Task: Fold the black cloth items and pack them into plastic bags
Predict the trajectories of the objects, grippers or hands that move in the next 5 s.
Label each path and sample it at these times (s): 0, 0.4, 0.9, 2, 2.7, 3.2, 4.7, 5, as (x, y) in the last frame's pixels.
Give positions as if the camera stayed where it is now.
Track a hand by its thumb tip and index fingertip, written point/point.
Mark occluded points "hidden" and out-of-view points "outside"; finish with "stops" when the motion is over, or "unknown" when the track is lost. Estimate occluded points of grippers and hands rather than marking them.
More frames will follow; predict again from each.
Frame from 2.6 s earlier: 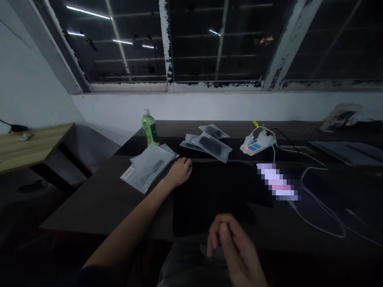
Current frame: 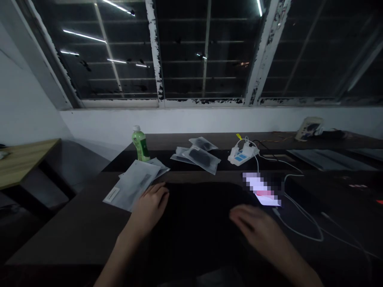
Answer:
black cloth garment: (196, 223) (196, 223) (198, 206) (198, 209) (194, 221) (192, 224) (205, 217) (196, 214)
left hand: (166, 194)/(169, 192) (163, 183)/(167, 185) (154, 190)/(157, 188) (177, 217)/(170, 199) (163, 212)/(165, 209) (169, 218)/(170, 215) (179, 209)/(180, 212) (184, 206)/(188, 199)
right hand: (237, 217)/(226, 215) (234, 184)/(228, 184) (247, 191)/(248, 192) (227, 195)/(219, 183) (214, 179)/(213, 177) (210, 197)/(214, 198) (210, 189)/(210, 185) (197, 220)/(196, 212)

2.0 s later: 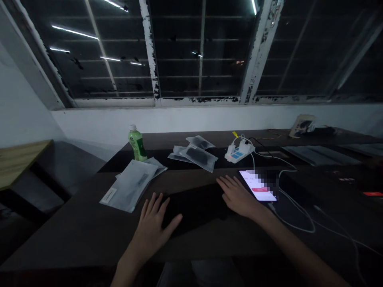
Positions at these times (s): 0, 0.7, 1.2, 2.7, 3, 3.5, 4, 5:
black cloth garment: (196, 207) (192, 219) (191, 222) (203, 214) (195, 211) (203, 216) (205, 217) (206, 226)
frosted plastic bag: (129, 185) (129, 185) (129, 185) (129, 185) (129, 185) (129, 185) (127, 182) (199, 189)
left hand: (176, 215)/(169, 198) (162, 211)/(163, 208) (168, 217)/(168, 214) (177, 207)/(179, 210) (182, 204)/(186, 197) (172, 192)/(172, 184) (133, 194)/(134, 199) (174, 209)/(191, 193)
right hand: (225, 192)/(216, 181) (211, 176)/(211, 175) (208, 195)/(212, 196) (208, 186)/(208, 183) (196, 218)/(194, 210) (205, 243)/(199, 223) (208, 211)/(208, 199) (209, 214)/(197, 206)

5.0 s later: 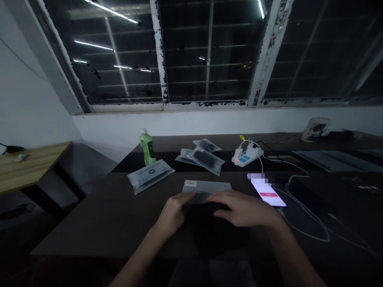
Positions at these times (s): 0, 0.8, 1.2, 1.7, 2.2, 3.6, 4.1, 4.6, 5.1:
black cloth garment: (212, 226) (200, 209) (204, 210) (206, 208) (203, 202) (199, 196) (202, 193) (203, 199) (205, 200)
frosted plastic bag: (206, 190) (199, 187) (199, 187) (198, 188) (199, 187) (198, 194) (200, 193) (202, 198) (203, 199)
left hand: (182, 208)/(198, 194) (180, 207)/(196, 194) (178, 212)/(196, 198) (182, 213)/(197, 201) (195, 210)/(204, 196) (188, 206)/(187, 202) (177, 202)/(179, 211) (184, 212)/(185, 224) (182, 216)/(179, 226)
right hand: (216, 214)/(204, 206) (203, 192)/(203, 191) (219, 202)/(210, 200) (220, 198)/(215, 193) (215, 212)/(202, 200) (214, 204)/(211, 196) (220, 200)/(209, 194) (210, 216)/(207, 206) (201, 218)/(193, 213)

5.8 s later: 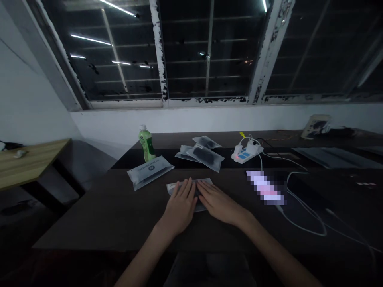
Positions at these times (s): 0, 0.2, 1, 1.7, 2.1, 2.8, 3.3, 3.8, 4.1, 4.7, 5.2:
black cloth garment: (195, 194) (194, 194) (193, 173) (195, 173) (196, 173) (197, 173) (192, 171) stops
frosted plastic bag: (193, 193) (192, 192) (192, 172) (192, 173) (193, 173) (194, 172) (191, 168) stops
frosted plastic bag: (206, 157) (206, 157) (206, 157) (206, 157) (206, 157) (208, 155) (203, 178) (217, 195) (217, 196) (207, 210) (212, 213)
black cloth garment: (204, 156) (204, 156) (204, 156) (204, 156) (204, 156) (206, 154) (202, 179) (217, 194) (218, 195) (207, 207) (215, 208)
left hand: (195, 198)/(196, 185) (197, 200)/(195, 187) (193, 175)/(193, 166) (192, 179)/(192, 170) (191, 179)/(192, 170) (190, 178)/(190, 169) (188, 179)/(187, 168) (199, 214)/(205, 211) (200, 218)/(204, 224) (177, 232)/(178, 240) (209, 239)/(211, 223)
right hand: (202, 198)/(196, 185) (199, 199)/(195, 186) (197, 178)/(195, 168) (202, 176)/(199, 172) (204, 173)/(202, 171) (211, 168)/(211, 162) (230, 189)/(221, 175) (219, 221)/(212, 210) (215, 225)/(205, 219) (242, 212)/(241, 200) (238, 214)/(237, 209)

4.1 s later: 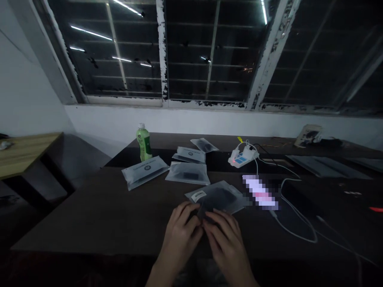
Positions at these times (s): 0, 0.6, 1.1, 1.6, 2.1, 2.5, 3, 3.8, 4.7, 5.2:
frosted plastic bag: (215, 199) (204, 214) (208, 217) (210, 214) (193, 210) (150, 206) (145, 209) stops
black cloth garment: (217, 199) (204, 211) (210, 212) (211, 210) (198, 206) (220, 207) (196, 205) (194, 201) (198, 185) (203, 206)
left hand: (196, 222)/(200, 228) (172, 235)/(173, 244) (205, 244)/(208, 227) (186, 208)/(186, 218) (168, 204)/(169, 208) (131, 205)/(122, 200) (184, 218)/(180, 204) (168, 192)/(163, 191) (162, 168)/(159, 168) (165, 146)/(164, 154)
right hand: (211, 229)/(201, 223) (238, 216)/(237, 204) (234, 218)/(233, 213) (227, 213)/(221, 212) (209, 210)/(206, 210) (231, 205)/(231, 207) (220, 201)/(212, 199) (224, 210)/(218, 209) (238, 170)/(238, 169) (243, 159)/(238, 161)

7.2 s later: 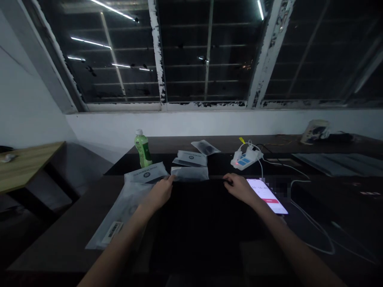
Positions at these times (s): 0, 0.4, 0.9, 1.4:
black cloth garment: (200, 223) (194, 209) (196, 228) (195, 216)
left hand: (170, 185)/(176, 177) (167, 178)/(172, 177) (153, 223)/(155, 222) (163, 193)/(164, 194)
right hand: (226, 182)/(223, 181) (226, 177)/(229, 182) (245, 215)/(248, 219) (238, 192)/(240, 195)

